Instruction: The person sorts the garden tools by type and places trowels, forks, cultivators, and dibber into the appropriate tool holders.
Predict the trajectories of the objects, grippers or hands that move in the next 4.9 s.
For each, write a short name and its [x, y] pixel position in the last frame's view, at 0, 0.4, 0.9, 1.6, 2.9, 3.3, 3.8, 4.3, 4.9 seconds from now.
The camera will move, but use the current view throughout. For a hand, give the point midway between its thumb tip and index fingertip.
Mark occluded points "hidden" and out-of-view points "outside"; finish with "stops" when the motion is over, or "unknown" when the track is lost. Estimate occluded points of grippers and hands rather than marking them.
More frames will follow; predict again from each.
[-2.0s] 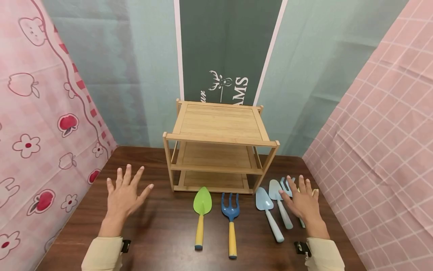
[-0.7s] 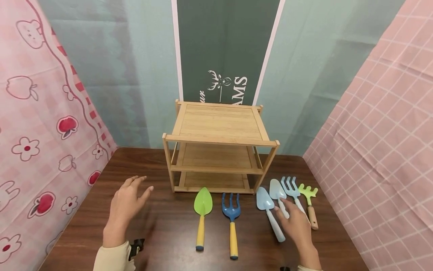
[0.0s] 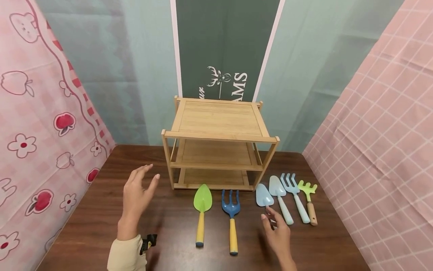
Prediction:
dark blue hand cultivator with yellow handle: [232, 221] [232, 221] [232, 221] [232, 221] [233, 220] [236, 219] [239, 217] [241, 215] [243, 213]
left hand: [157, 172] [161, 164] [164, 152] [168, 138] [170, 133] stops
right hand: [271, 213] [264, 217] [257, 223] [242, 227] [236, 237] [244, 233] [250, 230] [252, 228] [256, 228]

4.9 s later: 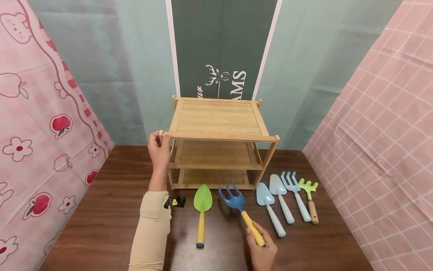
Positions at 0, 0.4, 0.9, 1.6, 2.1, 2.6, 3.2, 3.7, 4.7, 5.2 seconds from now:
dark blue hand cultivator with yellow handle: [244, 213] [248, 209] [254, 203] [263, 193] [274, 188] [286, 181] [285, 170] [280, 154] [264, 127] [263, 119]
right hand: [257, 229] [262, 226] [270, 225] [278, 212] [290, 206] [304, 202] [302, 188] [299, 170] [278, 134] [276, 121]

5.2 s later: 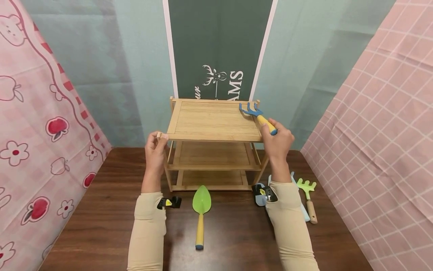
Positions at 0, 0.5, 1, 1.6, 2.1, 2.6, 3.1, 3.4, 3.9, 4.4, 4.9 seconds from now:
dark blue hand cultivator with yellow handle: [260, 118] [258, 114] [253, 116] stops
right hand: [273, 120] [269, 117] [259, 124] [259, 127] [257, 129] [261, 135] [267, 148] [272, 158] [272, 173] [272, 191] [272, 205]

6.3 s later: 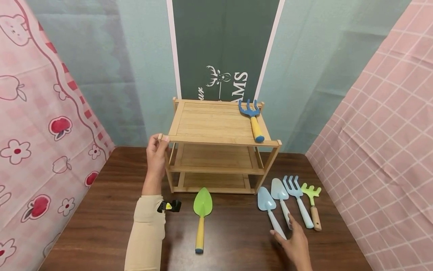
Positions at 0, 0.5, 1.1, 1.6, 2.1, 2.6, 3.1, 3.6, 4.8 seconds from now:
light blue trowel: [271, 214] [271, 214] [271, 214] [270, 213] [275, 212] [275, 209] [278, 213] [272, 206] [261, 175]
right hand: [288, 225] [287, 227] [283, 229] [283, 230] [290, 226] [290, 226] [295, 235] [292, 231] [279, 196]

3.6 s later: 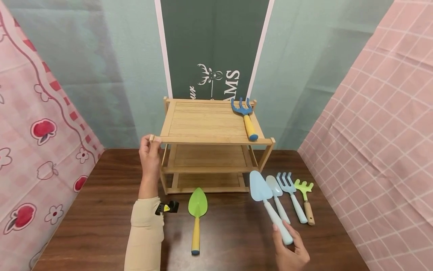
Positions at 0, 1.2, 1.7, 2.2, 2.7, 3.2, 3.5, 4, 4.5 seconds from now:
light blue trowel: [268, 205] [257, 175] [254, 166] [250, 158] [247, 155] [246, 153] [244, 153] [242, 153] [241, 153]
right hand: [287, 228] [274, 194] [269, 181] [262, 171] [257, 166] [254, 163] [252, 163] [249, 166] [248, 167]

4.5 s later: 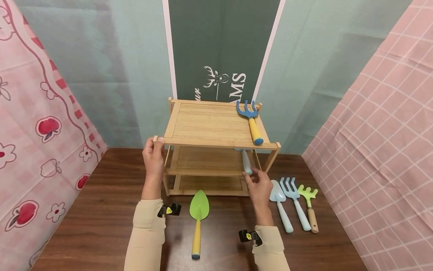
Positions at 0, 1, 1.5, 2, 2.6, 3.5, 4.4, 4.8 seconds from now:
right hand: [252, 172] [254, 192] [262, 204] [270, 211] [279, 218] [294, 224] [295, 219] [293, 221]

